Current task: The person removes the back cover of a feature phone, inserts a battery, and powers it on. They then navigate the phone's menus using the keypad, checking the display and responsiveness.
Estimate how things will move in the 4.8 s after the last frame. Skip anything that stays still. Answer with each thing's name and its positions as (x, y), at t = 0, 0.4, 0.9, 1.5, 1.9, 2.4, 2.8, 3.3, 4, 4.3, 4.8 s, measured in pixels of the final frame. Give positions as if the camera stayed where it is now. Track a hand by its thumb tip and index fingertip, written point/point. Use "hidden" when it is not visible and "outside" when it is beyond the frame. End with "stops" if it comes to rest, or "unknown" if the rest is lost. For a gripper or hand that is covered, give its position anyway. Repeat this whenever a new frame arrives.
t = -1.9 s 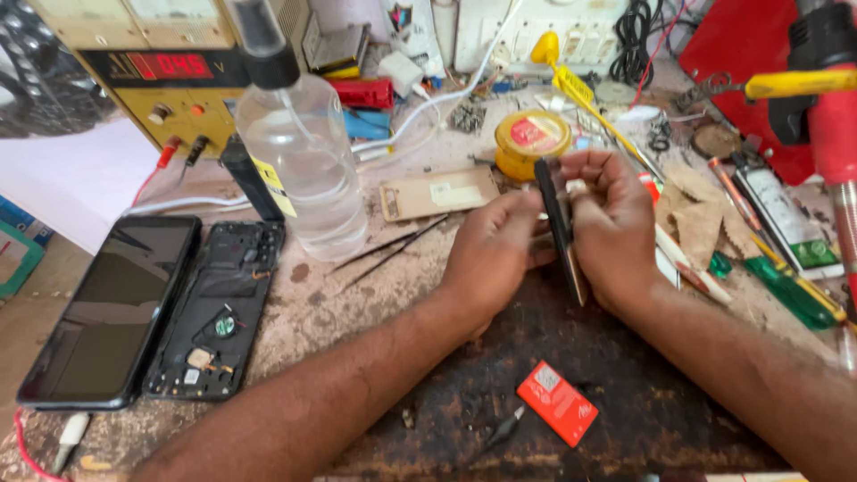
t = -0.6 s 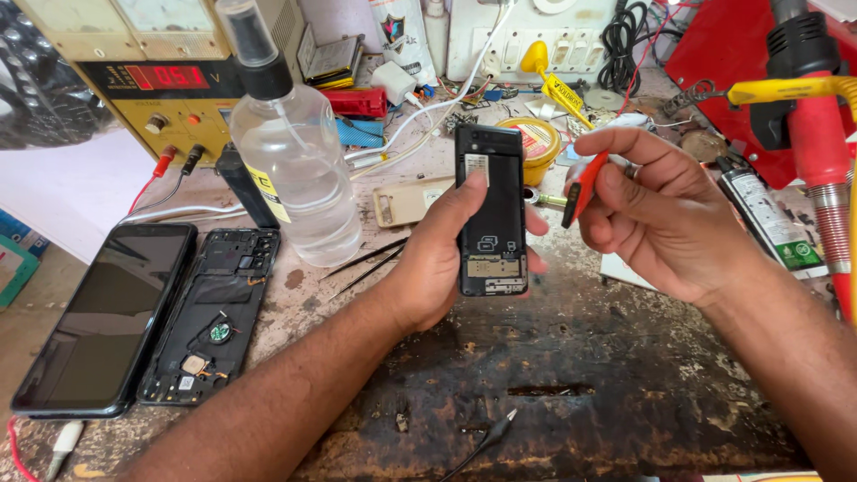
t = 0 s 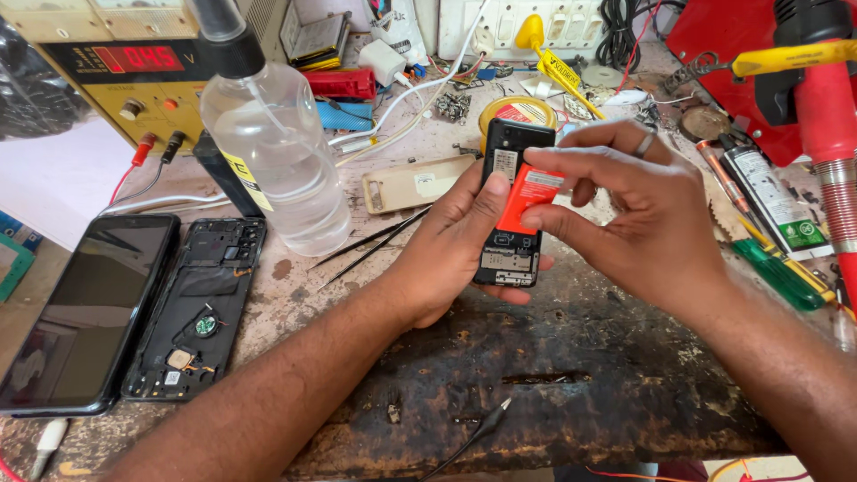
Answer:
black and gold feature phone: (513, 204) (512, 206) (515, 206) (497, 192) (503, 190) (501, 184) (493, 204) (472, 206) (494, 183) stops
red phone battery: (530, 199) (518, 202) (520, 207) (500, 196) (507, 195) (511, 193) hidden hidden hidden hidden hidden
left hand: (497, 176)/(528, 163) (505, 186)/(530, 187) (507, 182)/(534, 176) (504, 187)/(513, 159) (504, 176)/(520, 157) (471, 153)/(524, 152) (500, 175)/(505, 166) (494, 176)/(480, 161) (478, 169)/(478, 156) (480, 174)/(479, 156) (486, 182)/(485, 162)
right hand: (530, 222)/(533, 163) (528, 223)/(525, 173) (529, 227)/(526, 178) (517, 285)/(513, 161) (523, 276)/(525, 161) (510, 286)/(522, 159) (501, 291)/(504, 170) (477, 287)/(511, 138) (489, 273)/(529, 129) (489, 266)/(521, 130) (518, 221)/(517, 143)

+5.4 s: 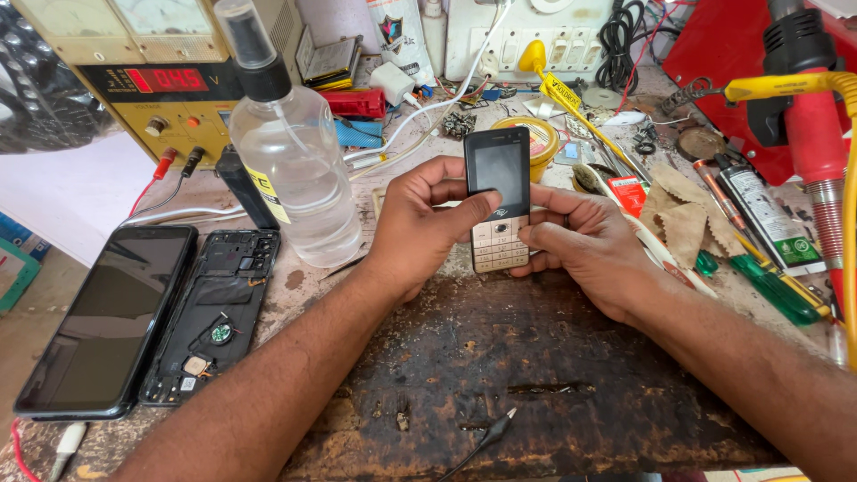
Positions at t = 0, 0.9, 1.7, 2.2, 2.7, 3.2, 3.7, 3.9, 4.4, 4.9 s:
black and gold feature phone: (498, 199) (500, 204) (500, 205) (502, 204) (500, 202) (510, 219) (515, 219) (516, 218) (512, 198) (517, 200)
left hand: (493, 201)/(489, 183) (489, 205)/(484, 186) (485, 199)/(485, 185) (488, 200)/(487, 184) (488, 196)/(487, 184) (491, 212)/(500, 190) (490, 204)/(500, 194) (492, 202)/(503, 196) (492, 181)/(503, 172) (495, 185)/(507, 172)
right hand: (527, 229)/(506, 196) (528, 235)/(505, 199) (529, 235)/(509, 197) (528, 236)/(509, 195) (528, 228)/(507, 195) (542, 220)/(518, 195) (549, 207)/(525, 191) (551, 199)/(527, 190) (544, 175)/(522, 174) (546, 178)/(524, 176)

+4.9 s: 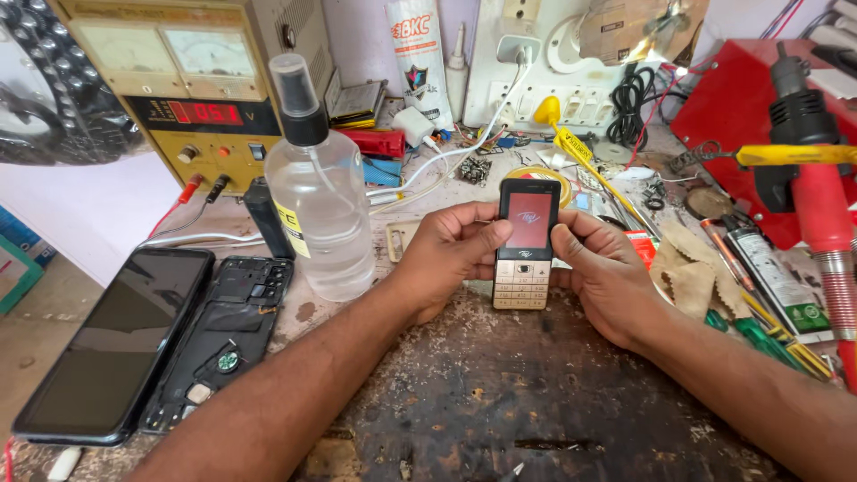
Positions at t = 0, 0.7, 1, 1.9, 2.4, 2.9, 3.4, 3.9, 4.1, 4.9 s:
black and gold feature phone: (526, 244) (521, 239) (521, 241) (517, 248) (520, 255) (516, 258) (515, 256) stops
left hand: (505, 227)/(517, 215) (501, 225)/(511, 213) (499, 226)/(509, 214) (496, 232)/(508, 222) (501, 239)/(510, 234) (496, 237)/(507, 232) stops
right hand: (556, 225)/(534, 221) (557, 226)/(538, 220) (554, 230)/(541, 209) (550, 243)/(552, 230) (553, 249)/(557, 223) stops

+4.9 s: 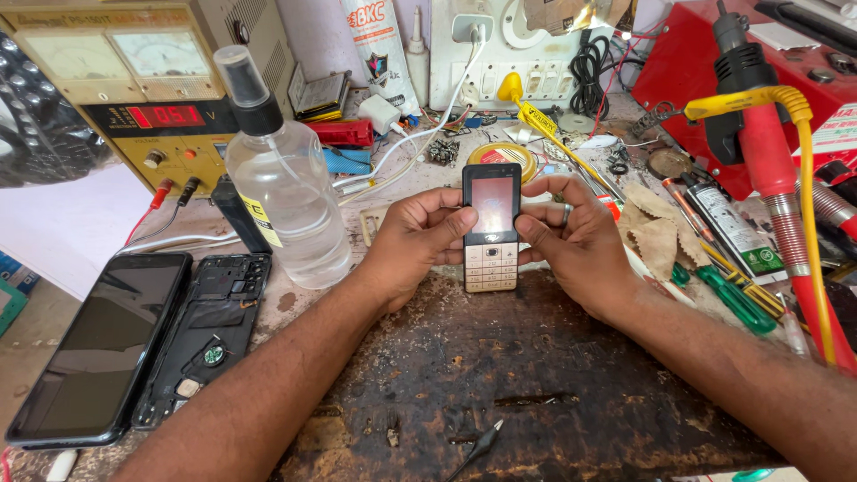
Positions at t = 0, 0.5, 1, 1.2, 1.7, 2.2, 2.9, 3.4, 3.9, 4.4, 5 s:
black and gold feature phone: (491, 228) (492, 228) (494, 227) (490, 225) (490, 226) (490, 221) (496, 219) (487, 218) (472, 207) (475, 211) (478, 214)
left hand: (469, 214)/(480, 206) (471, 214)/(482, 205) (472, 214)/(484, 204) (470, 211)/(481, 202) (466, 205)/(477, 200) (465, 200)/(482, 202) (470, 192)/(496, 192) (444, 182)/(520, 193) (424, 171)/(498, 194) (429, 170)/(502, 199) (433, 175)/(507, 206)
right hand: (522, 223)/(526, 196) (523, 223)/(525, 194) (524, 224)/(522, 192) (530, 221)/(517, 192) (521, 234)/(517, 189) (521, 230)/(523, 184) (526, 229)/(532, 170) (520, 235)/(527, 173) (502, 249)/(511, 160) (496, 259)/(513, 160) (505, 251)/(516, 162)

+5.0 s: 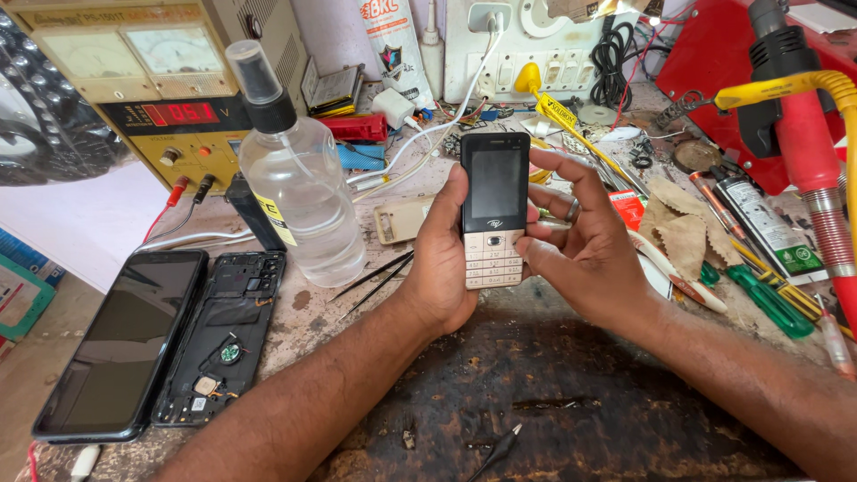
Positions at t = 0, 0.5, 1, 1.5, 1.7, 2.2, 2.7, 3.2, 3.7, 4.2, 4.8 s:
black and gold feature phone: (494, 210) (493, 214) (490, 221) (489, 222) (489, 222) (490, 223) (491, 224) (486, 218) (463, 202) (474, 210) (507, 235)
left hand: (448, 170)/(524, 201) (449, 173)/(522, 207) (450, 178)/(513, 205) (447, 180)/(514, 211) (448, 180)/(516, 214) (449, 181)/(517, 216) (452, 180)/(515, 219) (448, 173)/(517, 208) (417, 164)/(489, 189) (431, 168)/(489, 180) (465, 183)/(536, 216)
right hand: (522, 247)/(534, 156) (514, 254)/(531, 163) (508, 255)/(528, 171) (510, 257)/(529, 174) (510, 256)/(529, 175) (509, 257)/(528, 173) (511, 256)/(530, 175) (514, 256)/(525, 171) (540, 220)/(530, 201) (534, 234)/(521, 213) (554, 222)/(530, 210)

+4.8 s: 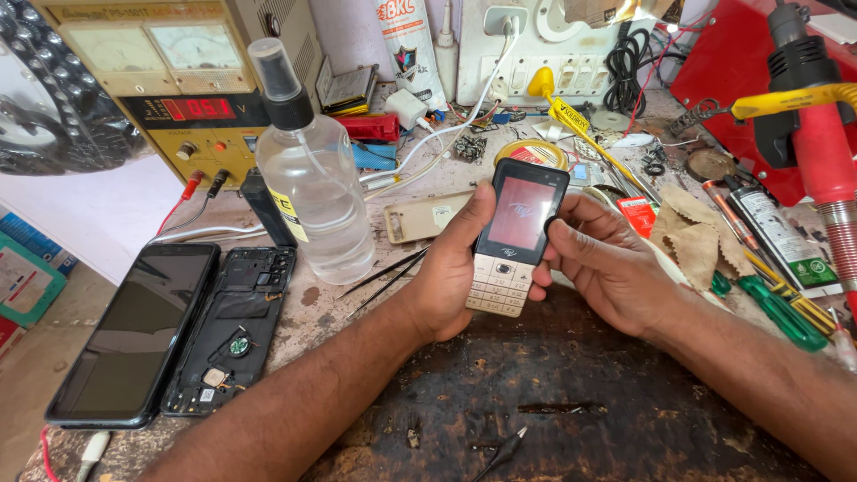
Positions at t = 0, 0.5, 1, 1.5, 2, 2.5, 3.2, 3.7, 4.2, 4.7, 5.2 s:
black and gold feature phone: (516, 238) (517, 239) (518, 238) (503, 219) (507, 224) (504, 230) (504, 229) (505, 228) (505, 229) (493, 217) (449, 178)
left hand: (476, 185)/(545, 220) (479, 186)/(549, 213) (478, 185)/(545, 211) (461, 171)/(529, 200) (466, 177)/(529, 202) (462, 185)/(527, 211) (463, 182)/(527, 215) (464, 179)/(529, 212) (464, 183)/(530, 208) (452, 171)/(516, 192) (399, 133)/(471, 149)
right hand: (563, 227)/(539, 214) (571, 212)/(543, 210) (567, 210)/(542, 218) (524, 268)/(522, 198) (527, 263)/(522, 207) (523, 267)/(514, 214) (519, 264)/(512, 214) (521, 264)/(516, 216) (521, 264)/(514, 216) (533, 246)/(524, 199) (532, 241)/(522, 225)

